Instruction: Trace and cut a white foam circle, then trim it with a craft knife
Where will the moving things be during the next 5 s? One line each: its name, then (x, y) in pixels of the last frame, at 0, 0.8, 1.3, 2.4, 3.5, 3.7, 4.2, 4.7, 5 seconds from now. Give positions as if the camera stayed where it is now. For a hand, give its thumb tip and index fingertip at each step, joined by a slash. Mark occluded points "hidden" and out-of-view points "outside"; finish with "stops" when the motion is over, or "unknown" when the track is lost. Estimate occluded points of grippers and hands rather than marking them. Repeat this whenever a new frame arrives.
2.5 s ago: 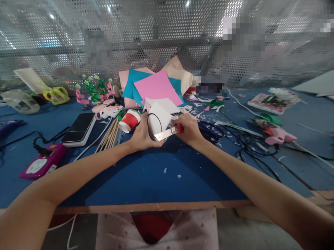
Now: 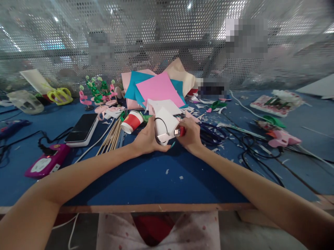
white foam piece with black circle: (164, 126) (167, 129) (169, 131) (164, 127) (169, 133) (168, 132) (166, 133) stops
left hand: (170, 147)/(158, 119) (173, 152)/(162, 121) (173, 153)/(167, 123) (167, 147)/(160, 118) (168, 153)/(164, 122) (167, 151)/(162, 120) (166, 152)/(162, 120) (166, 153)/(164, 127) (166, 153)/(164, 128)
right hand: (177, 130)/(177, 132) (176, 130)/(178, 134) (177, 129)/(179, 133) (176, 129)/(181, 132) (172, 131)/(179, 134) (173, 132)/(178, 134) (176, 133)/(181, 135) stops

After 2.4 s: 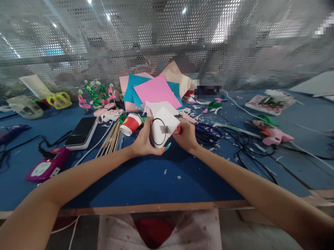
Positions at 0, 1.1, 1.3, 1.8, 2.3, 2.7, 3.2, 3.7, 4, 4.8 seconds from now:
white foam piece with black circle: (162, 128) (166, 134) (165, 133) (164, 134) (165, 137) (165, 136) (162, 133) (161, 132) (162, 133) (162, 135)
red-handled craft knife: (176, 129) (170, 130) (170, 128) (176, 131) (176, 131) (176, 130) (172, 123) (168, 117) (168, 119) (168, 123)
left hand: (164, 148)/(158, 119) (166, 154)/(162, 123) (165, 152)/(160, 122) (165, 153)/(160, 122) (165, 154)/(162, 129) (164, 154)/(162, 129) (163, 150)/(159, 122) (162, 148)/(159, 121) (164, 151)/(160, 122) (164, 152)/(162, 123)

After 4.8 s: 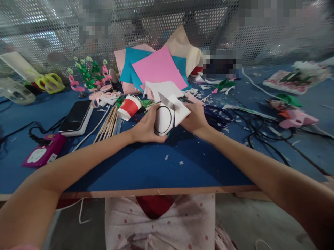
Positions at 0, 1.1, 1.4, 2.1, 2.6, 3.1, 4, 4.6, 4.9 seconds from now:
white foam piece with black circle: (164, 119) (158, 115) (160, 116) (160, 112) (151, 105) (156, 114) (161, 118) (159, 116) (163, 118)
red-handled craft knife: (171, 105) (180, 110) (168, 106) (177, 104) (189, 103) (175, 116) (172, 119) stops
left hand: (165, 137)/(164, 105) (159, 132)/(158, 102) (159, 132)/(158, 102) (158, 131)/(159, 101) (160, 121)/(150, 98) (165, 134)/(157, 103) (167, 136)/(161, 107) (164, 133)/(159, 101) (165, 134)/(163, 104)
right hand: (178, 116)/(184, 117) (178, 114)/(184, 115) (178, 114)/(183, 118) (170, 111)/(180, 113) (176, 106)/(191, 108) (178, 117)/(176, 113) (178, 121)/(174, 116) stops

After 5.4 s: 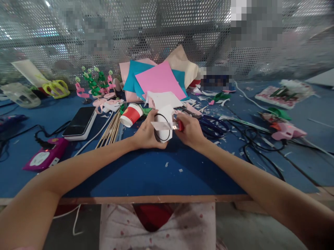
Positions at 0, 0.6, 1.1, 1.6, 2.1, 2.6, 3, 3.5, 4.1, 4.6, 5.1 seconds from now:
red-handled craft knife: (174, 126) (175, 124) (175, 126) (176, 123) (175, 127) (176, 120) (175, 118) (176, 120) (176, 123) (177, 119) (177, 119)
left hand: (166, 142)/(163, 112) (165, 140)/(161, 110) (164, 144)/(165, 117) (165, 142)/(162, 113) (166, 145)/(170, 118) (164, 141)/(162, 116) (162, 140)/(159, 114) (163, 139)/(160, 116) (162, 144)/(163, 120) (162, 143)/(162, 118) (166, 143)/(164, 116)
right hand: (175, 128)/(174, 125) (175, 128)/(175, 125) (174, 129)/(175, 127) (176, 126)/(179, 126) (176, 129)/(174, 129) (175, 125)/(179, 126) (173, 125)/(178, 124) (176, 124)/(179, 125) (177, 127)/(178, 127) (175, 123)/(179, 125) (175, 124)/(182, 124)

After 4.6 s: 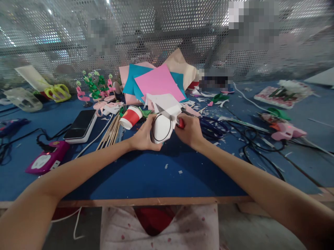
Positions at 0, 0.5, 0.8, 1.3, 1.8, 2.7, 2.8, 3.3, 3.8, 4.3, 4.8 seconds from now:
left hand: (162, 144)/(161, 120) (166, 145)/(163, 118) (169, 152)/(164, 116) (163, 146)/(164, 125) (162, 141)/(159, 117) (161, 143)/(159, 119) stops

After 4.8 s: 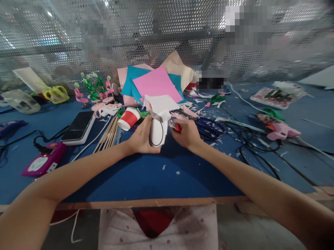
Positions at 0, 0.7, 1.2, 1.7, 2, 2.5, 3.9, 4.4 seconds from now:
white foam piece with black circle: (158, 131) (162, 131) (157, 124) (159, 124) (160, 127) (162, 130) (162, 132) (163, 135)
red-handled craft knife: (173, 125) (180, 113) (176, 121) (176, 125) (175, 125) (176, 128) (175, 129) (175, 132)
left hand: (160, 145)/(159, 118) (163, 144)/(160, 118) (165, 139)/(154, 113) (166, 140)/(156, 114) (166, 143)/(158, 115) (165, 145)/(160, 117) (162, 145)/(160, 117) (161, 147)/(162, 119)
right hand: (172, 129)/(179, 131) (177, 119)/(187, 123) (175, 125)/(184, 123) (173, 127)/(179, 125) (173, 128)/(180, 126) (174, 130)/(180, 128) (175, 130)/(175, 129) (175, 132)/(175, 132)

